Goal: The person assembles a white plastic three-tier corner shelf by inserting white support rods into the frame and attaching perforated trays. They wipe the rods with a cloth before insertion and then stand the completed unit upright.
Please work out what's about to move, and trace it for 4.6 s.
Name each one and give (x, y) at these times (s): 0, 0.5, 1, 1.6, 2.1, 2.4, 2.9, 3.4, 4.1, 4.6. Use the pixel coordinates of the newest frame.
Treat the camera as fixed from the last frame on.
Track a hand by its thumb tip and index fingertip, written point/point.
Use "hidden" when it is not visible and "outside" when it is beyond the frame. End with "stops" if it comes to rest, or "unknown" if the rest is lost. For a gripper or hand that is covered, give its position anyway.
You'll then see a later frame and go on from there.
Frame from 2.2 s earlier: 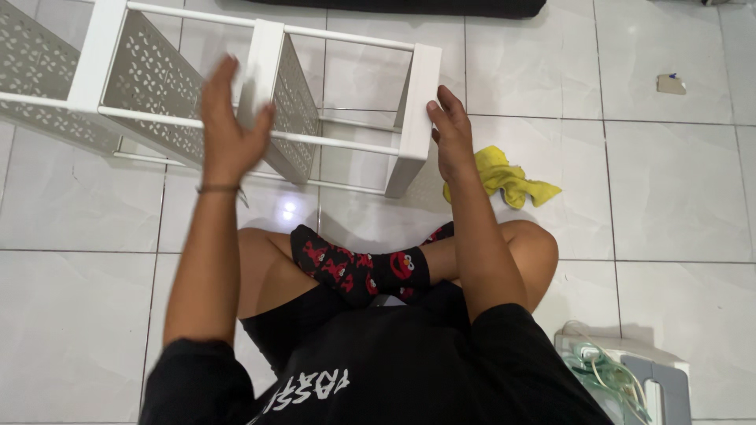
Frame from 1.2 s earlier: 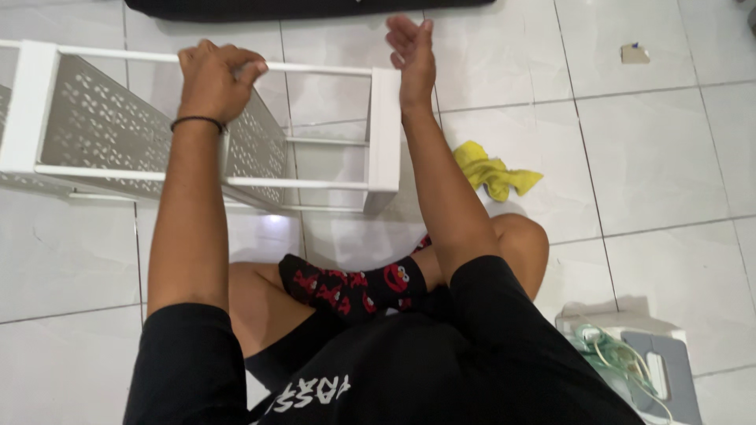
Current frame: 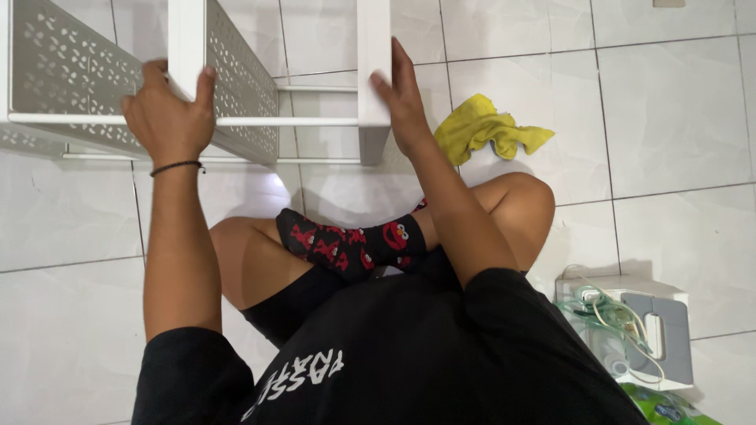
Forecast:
white plastic tiered shelf rack: (130, 71) (123, 87) (160, 50) (249, 36) (269, 28) (302, 35) (290, 50) (319, 52) (314, 62) (314, 42)
left hand: (208, 78)/(168, 77) (176, 95)/(181, 99) (285, 39)/(265, 42) (413, 30)/(387, 25) (401, 81)/(384, 63) (227, 76)/(168, 68) (194, 81)/(204, 89) (228, 80)/(232, 90) (226, 92)/(232, 105) (226, 92)/(212, 80)
right hand: (378, 72)/(392, 35) (367, 120)/(404, 56) (428, 113)/(449, 78) (439, 99)/(447, 77) (400, 29)/outside (393, 1)/(383, 10) (372, 4)/(375, 33) (426, 11)/(421, 50) (409, 21)/(406, 56) (413, 23)/(417, 48)

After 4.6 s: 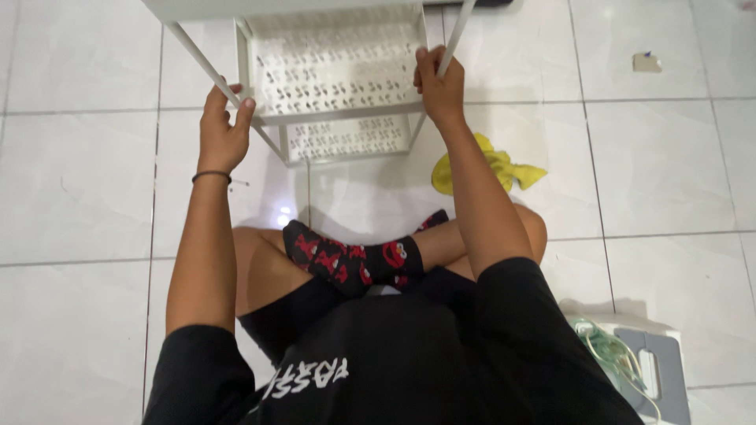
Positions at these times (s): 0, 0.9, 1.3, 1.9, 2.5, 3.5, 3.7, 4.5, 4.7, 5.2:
white plastic tiered shelf rack: (333, 59) (340, 7) outside (337, 39) (333, 41) (350, 55) (360, 52) (366, 39) (342, 33) (340, 16)
left hand: (249, 97)/(236, 86) (231, 57)/(233, 57) (190, 3)/outside (236, 37)/(250, 37) (281, 61)/(287, 54) (297, 54)/(261, 6) (282, 44)/(265, 8) (356, 73)/(353, 37) (401, 71)/(391, 34) (422, 44)/(391, 30)
right hand: (422, 49)/(424, 71) (442, 49)/(437, 73) (468, 40)/(490, 19) (381, 22)/outside (312, 52)/(326, 26) outside/(464, 3) outside outside outside outside

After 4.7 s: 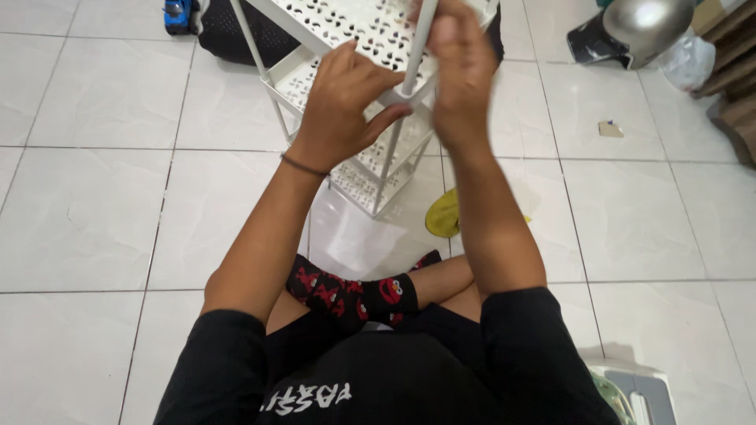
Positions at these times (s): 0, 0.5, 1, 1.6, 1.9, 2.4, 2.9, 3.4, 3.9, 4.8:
white plastic tiered shelf rack: (360, 77) (360, 64) (346, 55) (358, 38) (342, 23) (335, 5) outside outside (328, 4) (350, 24)
left hand: (406, 109)/(399, 79) (423, 89)/(398, 77) (425, 97)/(411, 61) (428, 73)/(423, 42) (421, 75)/(412, 62) (420, 58)/(422, 39) (420, 56)/(420, 40) (258, 36)/(259, 30) (390, 36)/outside (315, 70)/(305, 72)
right hand: (452, 23)/(432, 4) outside/(415, 15) outside outside outside outside outside outside outside outside

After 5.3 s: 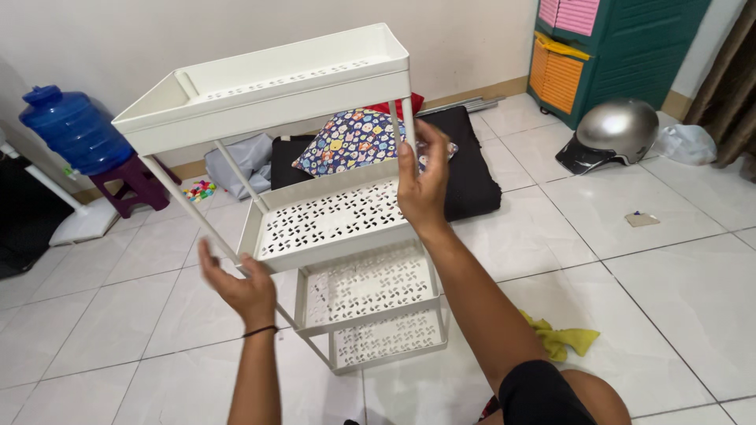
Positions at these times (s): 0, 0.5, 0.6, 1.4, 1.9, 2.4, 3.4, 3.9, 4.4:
white plastic tiered shelf rack: (337, 230) (316, 245) (313, 246) (307, 245) (309, 242) (320, 242) (343, 236) stops
left hand: (250, 256)/(219, 239) (416, 216)/(402, 199) (420, 213)/(408, 204) (408, 226)/(400, 221) (361, 278)/(362, 268) (315, 286)/(325, 273) (293, 165)/(235, 122) (278, 165)/(234, 131) (297, 150)/(259, 108)
right hand: (404, 145)/(416, 124) (398, 103)/(388, 115) (397, 102)/(389, 113) (390, 112)/(372, 113) (391, 119)/(391, 99) (380, 107)/(365, 114) (392, 101)/(411, 60) (386, 110)/(395, 65) (330, 150)/(320, 95)

